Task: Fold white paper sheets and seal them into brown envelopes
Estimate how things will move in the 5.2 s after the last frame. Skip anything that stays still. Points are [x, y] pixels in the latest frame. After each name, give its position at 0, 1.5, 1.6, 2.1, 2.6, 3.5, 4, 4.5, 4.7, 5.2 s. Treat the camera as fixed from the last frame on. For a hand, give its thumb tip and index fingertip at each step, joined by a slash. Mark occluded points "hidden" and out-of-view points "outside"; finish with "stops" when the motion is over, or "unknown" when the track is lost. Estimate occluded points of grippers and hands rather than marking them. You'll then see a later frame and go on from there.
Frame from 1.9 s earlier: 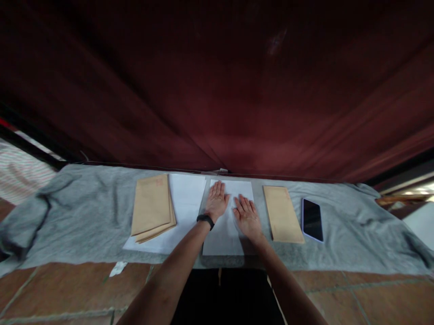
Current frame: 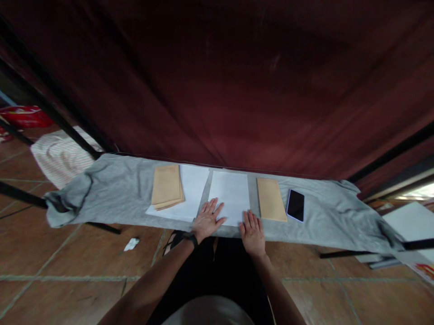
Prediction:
white paper sheet: [229, 197] [229, 197] [229, 197] [229, 197] [229, 197] [229, 197] [228, 198] [227, 201] [225, 207] [227, 206]
left hand: [225, 219]/[224, 205] [227, 218]/[225, 204] [235, 214]/[234, 202] [232, 202]/[228, 191] [223, 211]/[220, 199] [223, 228]/[227, 216] [216, 225]/[222, 216] [211, 226]/[219, 222] [209, 236]/[217, 234] [205, 224]/[206, 225]
right hand: [241, 225]/[244, 212] [240, 230]/[241, 215] [238, 229]/[237, 215] [237, 229]/[236, 215] [236, 229]/[236, 215] [233, 228]/[232, 215] [237, 230]/[236, 216] [240, 231]/[236, 220] [247, 236]/[238, 230] [245, 229]/[243, 226]

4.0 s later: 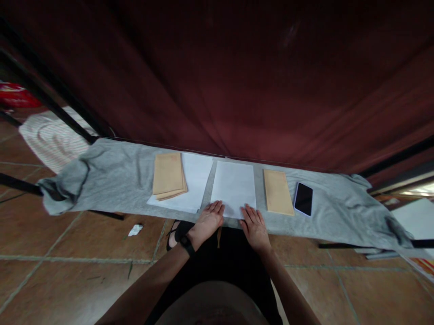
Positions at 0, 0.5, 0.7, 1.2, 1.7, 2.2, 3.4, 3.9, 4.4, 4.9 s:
white paper sheet: [233, 190] [231, 193] [229, 199] [231, 198] [232, 196] [231, 192] [231, 188] stops
left hand: [220, 217]/[227, 208] [215, 218]/[224, 214] [214, 229]/[222, 226] [209, 216]/[210, 216] [210, 202]/[208, 209] [212, 193]/[209, 198] [214, 183]/[210, 184] [214, 184]/[212, 184] [215, 184]/[214, 180] [235, 191]/[231, 181]
right hand: [242, 222]/[241, 209] [245, 224]/[241, 213] [253, 229]/[244, 223] [251, 222]/[248, 219] [252, 206]/[251, 211] [250, 201]/[251, 205] [249, 188]/[253, 184] [235, 190]/[236, 180] stops

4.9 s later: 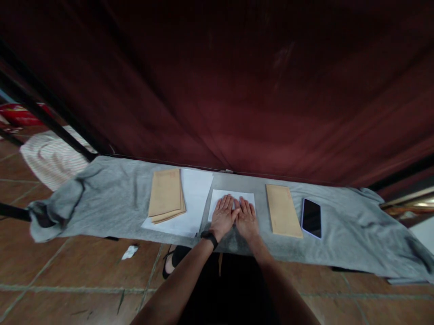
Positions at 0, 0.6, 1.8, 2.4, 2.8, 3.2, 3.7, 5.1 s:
left hand: [237, 211]/[233, 199] [225, 212]/[225, 200] [239, 205]/[236, 194] [226, 217]/[222, 204] [225, 222]/[224, 208] [226, 222]/[225, 208] [227, 223]/[228, 209] unknown
right hand: [237, 213]/[235, 201] [229, 205]/[229, 197] [246, 205]/[248, 195] [245, 205]/[249, 195] [239, 208]/[243, 197] [231, 213]/[232, 202] [244, 213]/[247, 201] [244, 201]/[248, 192]

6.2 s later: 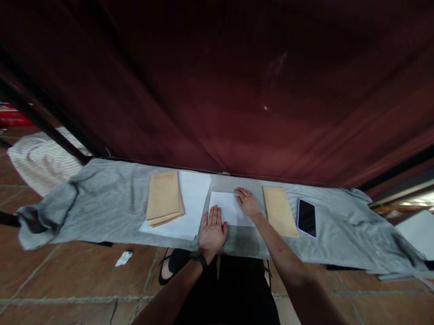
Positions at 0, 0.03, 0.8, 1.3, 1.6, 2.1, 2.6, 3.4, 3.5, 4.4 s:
white paper sheet: [232, 209] [232, 208] [232, 213] [236, 218] [235, 216] [235, 216] [235, 216] [245, 211] [238, 216] [235, 219]
left hand: [225, 224]/[221, 209] [225, 224]/[221, 209] [223, 224]/[221, 209] [230, 223]/[230, 211] [247, 219]/[248, 209] [233, 203]/[233, 195] [232, 249]/[235, 232] [229, 221]/[234, 217] [225, 224]/[229, 220] [218, 231]/[217, 231]
right hand: [237, 198]/[235, 191] [239, 198]/[236, 191] [247, 203]/[247, 204] [253, 220]/[253, 223] [253, 220]/[252, 222] [254, 220]/[252, 222] [253, 220]/[252, 222] [267, 219]/[258, 215] [255, 226]/[250, 222] [233, 224]/[231, 213]

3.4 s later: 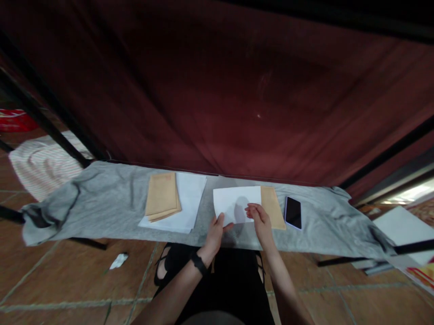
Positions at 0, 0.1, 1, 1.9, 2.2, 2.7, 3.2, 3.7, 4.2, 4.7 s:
white paper sheet: [237, 205] [231, 210] [229, 215] stops
left hand: [222, 214]/[227, 212] [219, 218]/[222, 215] [212, 225]/[211, 225] [226, 214]/[221, 203] [221, 216]/[217, 204] [219, 216]/[218, 206] [221, 216]/[218, 204] [221, 216]/[218, 204] [229, 215]/[226, 204] [234, 219]/[229, 207]
right hand: [254, 209]/[247, 207] [245, 217]/[241, 214] [226, 219]/[225, 209] [228, 219]/[227, 208] [238, 216]/[240, 206] [220, 210]/[221, 202] [233, 210]/[236, 200] [238, 214]/[242, 204] [235, 220]/[235, 208] [235, 221]/[235, 209]

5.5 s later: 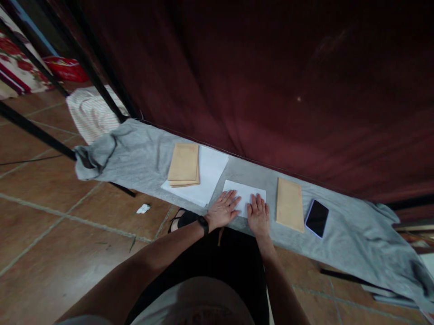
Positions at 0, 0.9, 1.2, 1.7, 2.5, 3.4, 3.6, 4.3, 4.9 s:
left hand: [238, 213]/[241, 199] [237, 211]/[240, 198] [236, 210]/[240, 197] [237, 210]/[240, 196] [247, 203]/[249, 190] [240, 211]/[243, 197] [237, 210]/[242, 197] [245, 197]/[245, 185] [231, 206]/[230, 192]
right hand: [250, 207]/[253, 196] [245, 198]/[247, 188] [249, 198]/[253, 189] [254, 207]/[258, 197] [256, 211]/[260, 200] [246, 202]/[247, 191] [243, 200]/[245, 190] [254, 203]/[259, 193] [256, 204]/[261, 194]

